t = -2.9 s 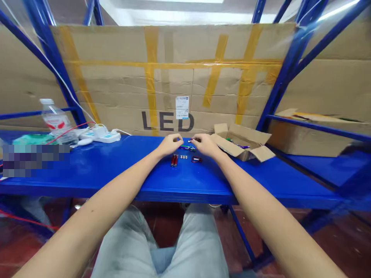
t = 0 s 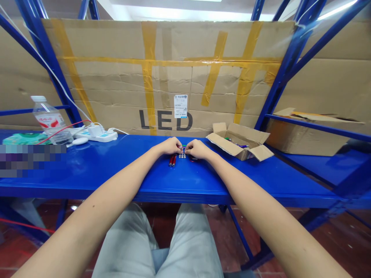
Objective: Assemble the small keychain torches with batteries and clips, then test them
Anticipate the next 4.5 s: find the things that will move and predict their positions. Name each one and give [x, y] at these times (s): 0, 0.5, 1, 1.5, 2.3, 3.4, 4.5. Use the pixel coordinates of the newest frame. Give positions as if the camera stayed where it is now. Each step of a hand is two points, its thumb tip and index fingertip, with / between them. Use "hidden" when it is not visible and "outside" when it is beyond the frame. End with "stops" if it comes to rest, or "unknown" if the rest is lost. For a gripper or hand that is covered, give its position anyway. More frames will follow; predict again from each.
left hand: [181, 153]/[179, 154] [182, 151]/[177, 152] [164, 149]/[162, 149] [166, 152]/[163, 149] [166, 153]/[167, 152] [170, 155]/[169, 154] [182, 142]/[183, 143]
right hand: [186, 152]/[186, 155] [187, 148]/[186, 151] [194, 145]/[188, 147] [193, 146]/[188, 149] [193, 146]/[188, 148] [193, 146]/[188, 149] [183, 143]/[186, 140]

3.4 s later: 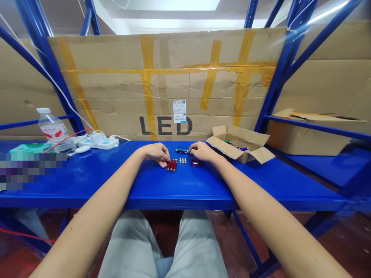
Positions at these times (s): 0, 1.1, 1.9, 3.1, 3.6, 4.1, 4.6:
red carabiner clip: hidden [187, 148] [188, 149] [195, 154] [196, 157] [196, 160] [196, 162]
left hand: [170, 161]/[169, 160] [182, 147]/[183, 148] [184, 148]/[184, 149] [172, 145]/[175, 144] [167, 156]/[168, 157] [167, 158]/[168, 159] [167, 159]/[169, 160]
right hand: [193, 151]/[188, 154] [183, 148]/[186, 146] [185, 151]/[187, 146] [195, 151]/[195, 152] [196, 156]/[196, 157] [199, 159]/[197, 160] [200, 159]/[198, 161]

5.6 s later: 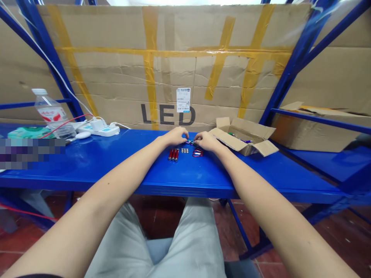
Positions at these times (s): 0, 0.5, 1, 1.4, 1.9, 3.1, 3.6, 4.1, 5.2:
purple torch body: [187, 142] [186, 142] [186, 135] [186, 135] [184, 141] [183, 142] [182, 142] [179, 139] [157, 146]
left hand: [186, 141]/[189, 140] [183, 143]/[183, 143] [186, 135]/[187, 135] [187, 138]/[187, 138] [183, 143]/[183, 144] [185, 145]/[182, 145] [184, 147]/[181, 147] [181, 141]/[180, 140] [163, 146]/[165, 144]
right hand: [196, 143]/[193, 143] [192, 143]/[190, 144] [194, 135]/[193, 137] [190, 139]/[189, 140] [192, 143]/[190, 143] [190, 140]/[187, 141] stops

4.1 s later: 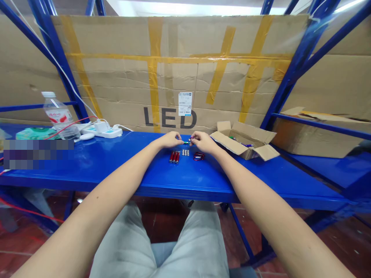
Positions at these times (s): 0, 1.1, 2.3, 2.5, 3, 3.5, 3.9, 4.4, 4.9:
purple torch body: [180, 141] [159, 148] [168, 157] stops
left hand: [182, 143]/[181, 142] [164, 148]/[167, 146] [169, 154]/[169, 151] [170, 154]/[169, 151] [189, 142]/[188, 140] [187, 140]/[188, 138] [187, 139]/[188, 141] [186, 138]/[188, 141] [185, 135]/[187, 137]

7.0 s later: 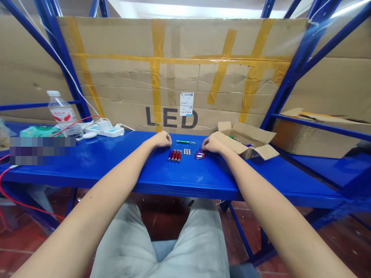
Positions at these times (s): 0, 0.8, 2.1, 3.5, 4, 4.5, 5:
green keychain torch: [184, 142] [184, 142] [175, 141] [178, 130] [187, 131] [188, 136] [186, 133]
left hand: [169, 146]/[171, 146] [170, 149]/[172, 150] [175, 141]/[175, 140] [178, 130]/[180, 130] [189, 134]/[190, 135] [191, 138]/[191, 138] [185, 136]/[188, 133]

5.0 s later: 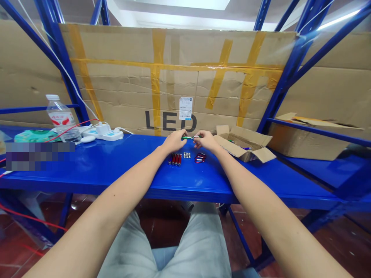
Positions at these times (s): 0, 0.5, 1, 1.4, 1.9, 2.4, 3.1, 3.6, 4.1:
right hand: [194, 140]/[195, 138] [193, 137]/[195, 138] [195, 139]/[194, 139] [195, 139]/[193, 137] [194, 140]/[193, 138] [189, 139]/[188, 137] [191, 137]/[186, 137] [194, 139]/[192, 138] [194, 140]/[191, 139]

